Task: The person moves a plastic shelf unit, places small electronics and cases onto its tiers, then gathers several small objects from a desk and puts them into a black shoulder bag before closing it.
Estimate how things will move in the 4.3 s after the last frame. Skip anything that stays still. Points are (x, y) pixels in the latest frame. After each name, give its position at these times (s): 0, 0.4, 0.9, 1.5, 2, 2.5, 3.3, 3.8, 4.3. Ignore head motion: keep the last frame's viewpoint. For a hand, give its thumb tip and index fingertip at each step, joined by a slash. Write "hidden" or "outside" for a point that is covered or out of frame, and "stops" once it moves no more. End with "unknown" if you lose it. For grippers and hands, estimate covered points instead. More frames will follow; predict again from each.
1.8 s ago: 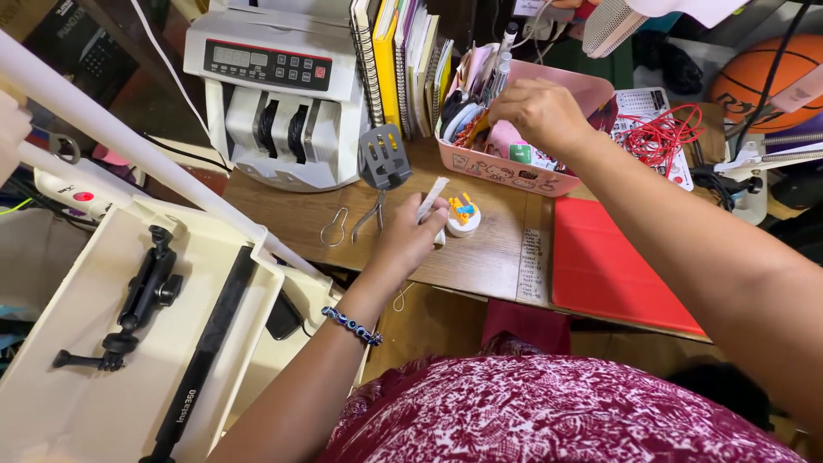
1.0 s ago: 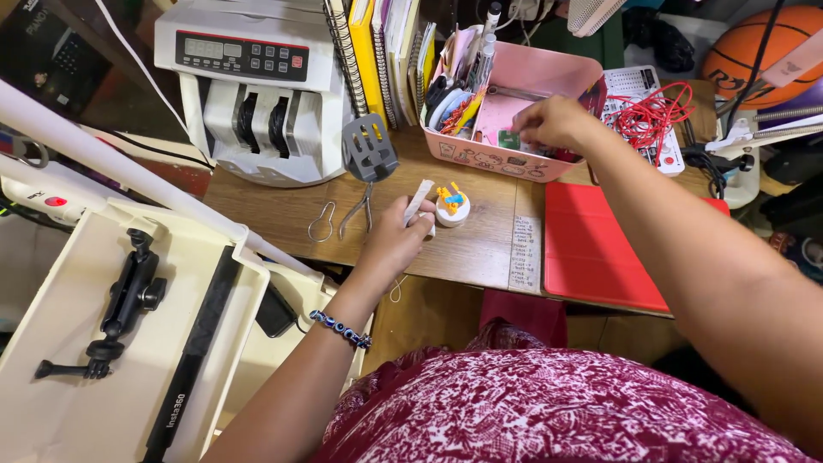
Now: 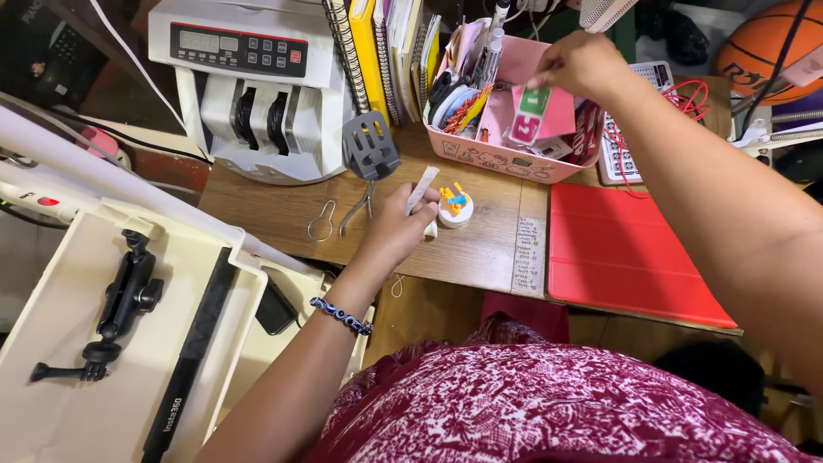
white paper strip: (420, 189) (419, 188) (416, 188) (515, 231) (419, 218) (435, 233) (415, 222) (509, 274) (565, 246)
white paper strip: hidden hidden hidden hidden (509, 259) (501, 256) (492, 246) (512, 280) (568, 257)
small white SIM card packet: hidden (515, 137) (515, 137) (515, 137) (515, 137) (515, 137) (507, 126) (596, 248) (617, 262)
pink and yellow card with stickers: (541, 112) (536, 92) (499, 93) stops
left hand: (433, 208)/(434, 199) (433, 208)/(434, 198) (431, 208)/(432, 197) (504, 222)/(510, 229) (419, 221)/(413, 211) (448, 243)/(442, 212) (425, 256)/(430, 216) (494, 262)/(514, 246) (564, 246)/(557, 241)
right hand: (534, 90)/(541, 76) (548, 75)/(553, 63) (516, 93)/(514, 98) (513, 224)/(515, 215) (501, 261)/(495, 248) (515, 256)/(518, 242) (513, 140)/(529, 127) (584, 245)/(575, 221) (623, 246)/(603, 237)

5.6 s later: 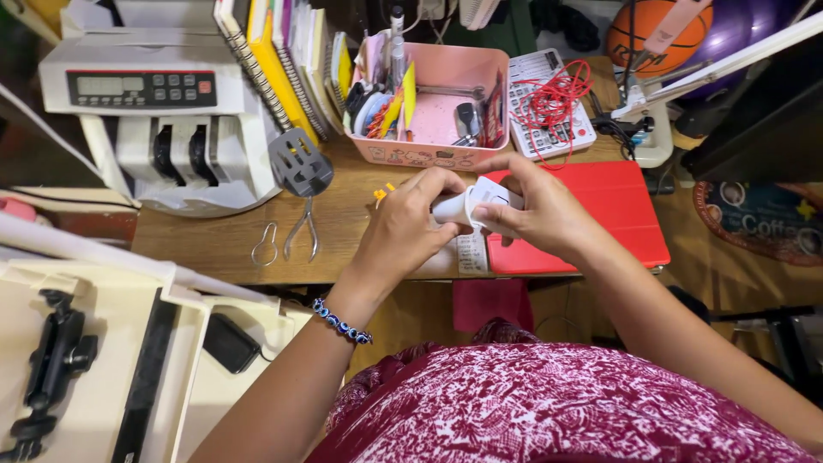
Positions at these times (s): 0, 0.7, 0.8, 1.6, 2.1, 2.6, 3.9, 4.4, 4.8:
white round case with orange and blue figure: (383, 195) (383, 195) (383, 195) (383, 195) (383, 195) (383, 195) (392, 205) (428, 200) (495, 232)
small white plug adapter: (449, 210) (447, 173) (445, 176) (429, 197) stops
white paper strip: (490, 199) (566, 212) (564, 209) (613, 229) (611, 229) (594, 219) (561, 216) (514, 225) (519, 272)
white paper strip: (492, 197) (562, 206) (560, 203) (610, 228) (607, 227) (590, 219) (560, 228) (509, 229) hidden
small white SIM card packet: (486, 206) (584, 207) (582, 204) (633, 224) (632, 223) (613, 217) (578, 223) (521, 233) (525, 277)
small clear plastic packet: hidden hidden hidden (484, 132) (468, 107) (484, 76) (448, 132) stops
left hand: (460, 226)/(457, 190) (450, 186)/(466, 172) (448, 185)/(464, 168) (486, 120)/(502, 103) (478, 106)/(476, 104) (489, 70)/(496, 69) (419, 229)/(398, 195) (455, 223)/(430, 190) (508, 265)/(510, 217)
right hand: (480, 208)/(479, 182) (576, 217)/(574, 188) (575, 216)/(573, 191) (623, 235)/(614, 226) (622, 235)/(614, 227) (610, 225)/(614, 194) (580, 225)/(570, 207) (525, 233)/(523, 199) (534, 214)/(495, 219)

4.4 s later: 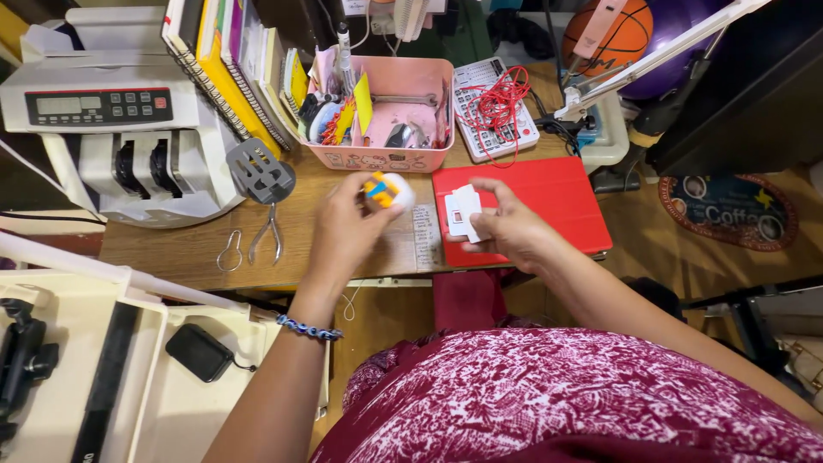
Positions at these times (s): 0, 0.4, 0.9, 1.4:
white round case with orange and blue figure: (387, 194) (445, 221) (543, 224) (794, 218)
white paper strip: (463, 211) (464, 251) (530, 208) (778, 191)
small white SIM card packet: (464, 215) (464, 251) (561, 254) (804, 257)
left hand: (400, 208)/(376, 179) (444, 241)/(442, 196) (453, 245)/(439, 180) (764, 246)/(750, 143)
right hand: (472, 217)/(472, 187) (472, 195)/(441, 204) (561, 205)/(543, 194) outside/(767, 191)

